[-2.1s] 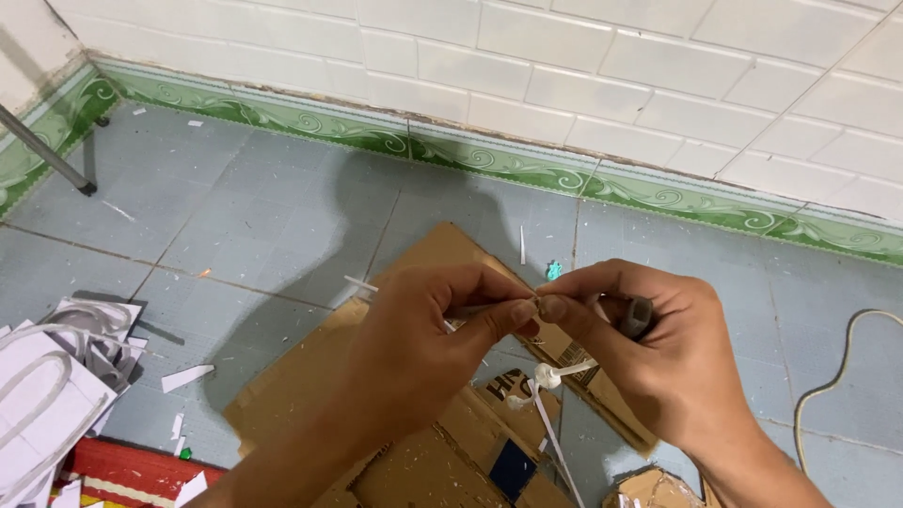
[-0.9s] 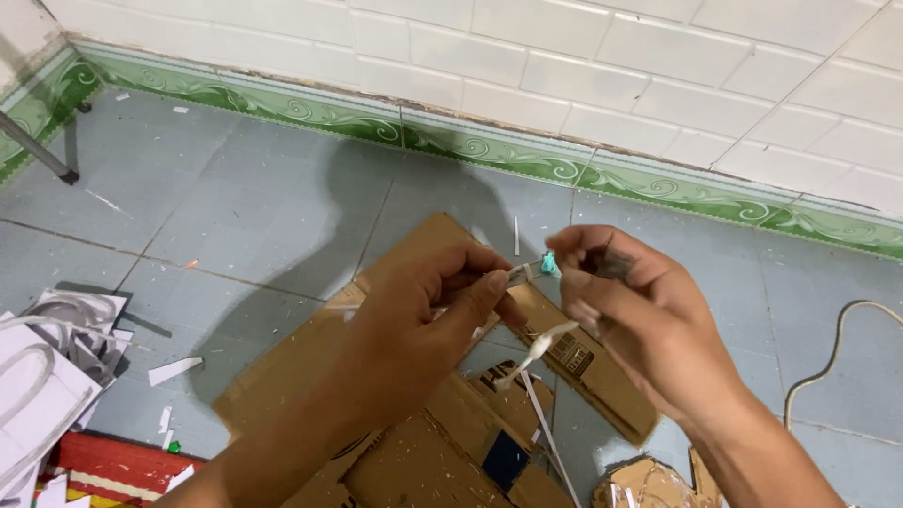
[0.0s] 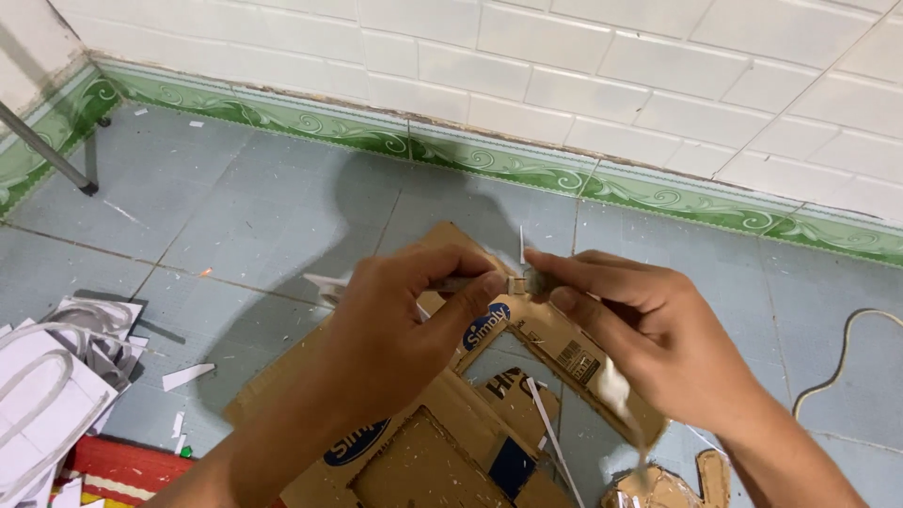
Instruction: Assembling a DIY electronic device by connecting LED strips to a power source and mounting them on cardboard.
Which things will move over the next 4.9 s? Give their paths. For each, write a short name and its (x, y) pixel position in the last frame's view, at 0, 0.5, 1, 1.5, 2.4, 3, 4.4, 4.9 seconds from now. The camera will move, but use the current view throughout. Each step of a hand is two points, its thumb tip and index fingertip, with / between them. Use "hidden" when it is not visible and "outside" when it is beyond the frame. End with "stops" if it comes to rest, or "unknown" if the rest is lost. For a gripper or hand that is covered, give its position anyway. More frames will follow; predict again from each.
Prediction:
white LED strip on a foam cutout: (449, 285) (447, 291) (448, 304) (441, 314) (371, 304) (433, 369) (469, 332) (390, 388)
knotted white power cord with connector: (607, 374) (604, 308) (609, 320) (597, 325) (607, 338) (599, 328) (598, 337) (628, 343)
left hand: (497, 288)/(505, 292) (500, 301)/(505, 308) (505, 309)/(495, 332) (496, 316)/(491, 336) (507, 333)/(497, 330) (473, 323)/(480, 334) (514, 344)/(523, 343) (425, 325)/(442, 327)
right hand: (566, 305)/(529, 268) (559, 316)/(533, 287) (551, 323)/(523, 296) (554, 328)/(523, 297) (553, 340)/(525, 310) (541, 339)/(519, 301) (570, 346)/(546, 309) (609, 310)/(609, 268)

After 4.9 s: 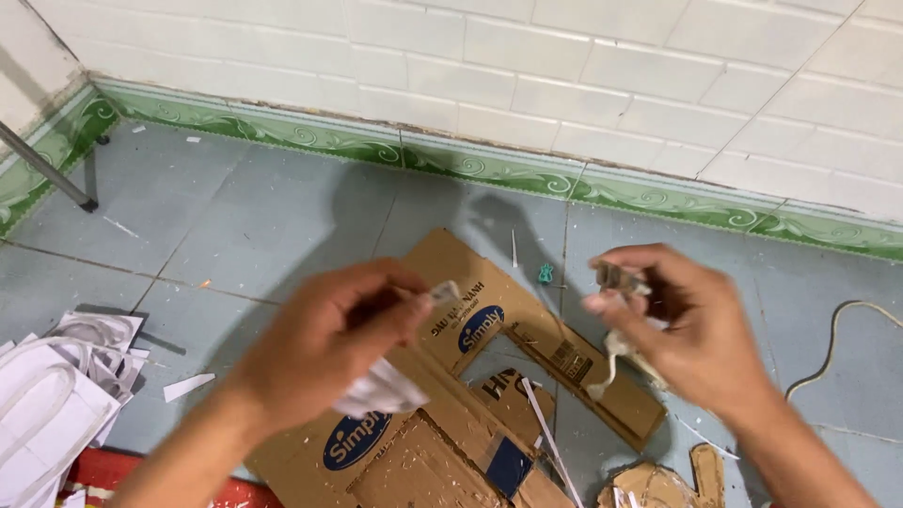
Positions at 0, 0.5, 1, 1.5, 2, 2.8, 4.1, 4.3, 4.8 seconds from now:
white LED strip on a foam cutout: (388, 378) (454, 375) (339, 327) (388, 414) (472, 307) (494, 324) (501, 370) (486, 367) (488, 369)
knotted white power cord with connector: (615, 336) (526, 342) (566, 346) (593, 351) (555, 362) (554, 294) (516, 268) (504, 267) (506, 268)
small metal connector pin: hidden hidden (528, 280) (553, 277) (520, 298) hidden (529, 330) (518, 326) (519, 325)
left hand: (421, 319)/(437, 321) (500, 321)/(508, 327) (515, 296)/(511, 314) (454, 291)/(463, 298) (521, 325)/(522, 312) (529, 342)/(528, 331) (511, 366)/(527, 341) (502, 358)/(514, 337) (505, 355)/(516, 340)
right hand: (596, 304)/(596, 265) (519, 324)/(513, 303) (549, 283)/(539, 283) (571, 292)/(560, 282) (533, 310)/(530, 308) (570, 243)/(511, 262) (849, 35)/(827, 18) (801, 121)/(791, 105) (785, 205)/(781, 197)

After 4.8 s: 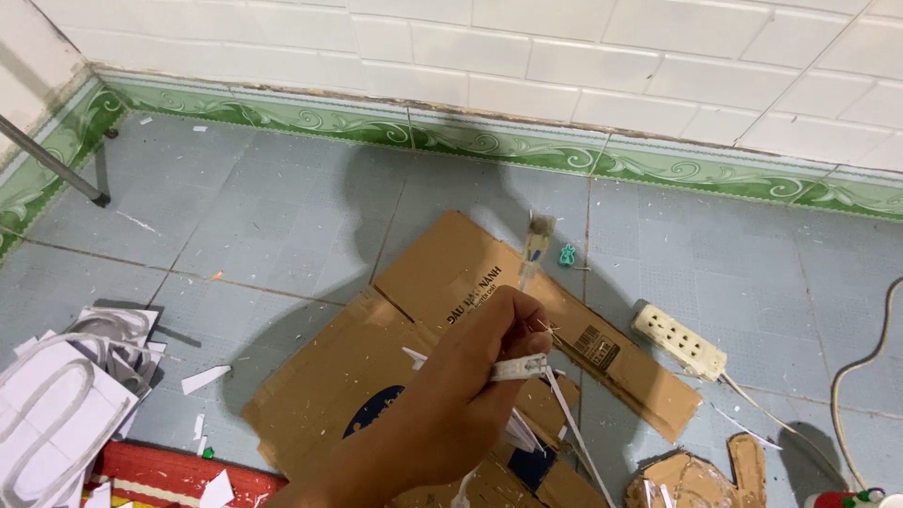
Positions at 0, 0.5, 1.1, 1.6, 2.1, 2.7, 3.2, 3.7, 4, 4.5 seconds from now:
white LED strip on a foam cutout: (514, 378) (512, 389) (479, 391) (464, 394) (449, 381) (455, 378) (448, 384) (413, 393) (322, 396) (316, 422)
knotted white power cord with connector: (531, 265) (523, 264) (519, 268) (486, 280) (499, 272) (503, 299) (510, 344) (456, 361) (354, 375) (308, 408)
small metal connector pin: (546, 329) (541, 317) (572, 284) (596, 259) (558, 268) hidden hidden (555, 261) hidden hidden
left hand: (531, 362)/(544, 346) (532, 346)/(539, 335) (532, 312)/(531, 318) (492, 308)/(494, 264) (467, 276)/(496, 281) (488, 270)/(521, 279) (519, 306)/(515, 264) (435, 309)/(441, 275) (283, 359)/(281, 338) (203, 428)/(207, 411)
right hand: (847, 177)/(843, 168) outside (551, 341)/(530, 280) (605, 269)/(594, 250) (554, 296)/(565, 290) (549, 279)/(550, 269) (536, 285)/(527, 273) (568, 269)/(562, 266) (570, 300)/(561, 299) (466, 351)/(461, 347)

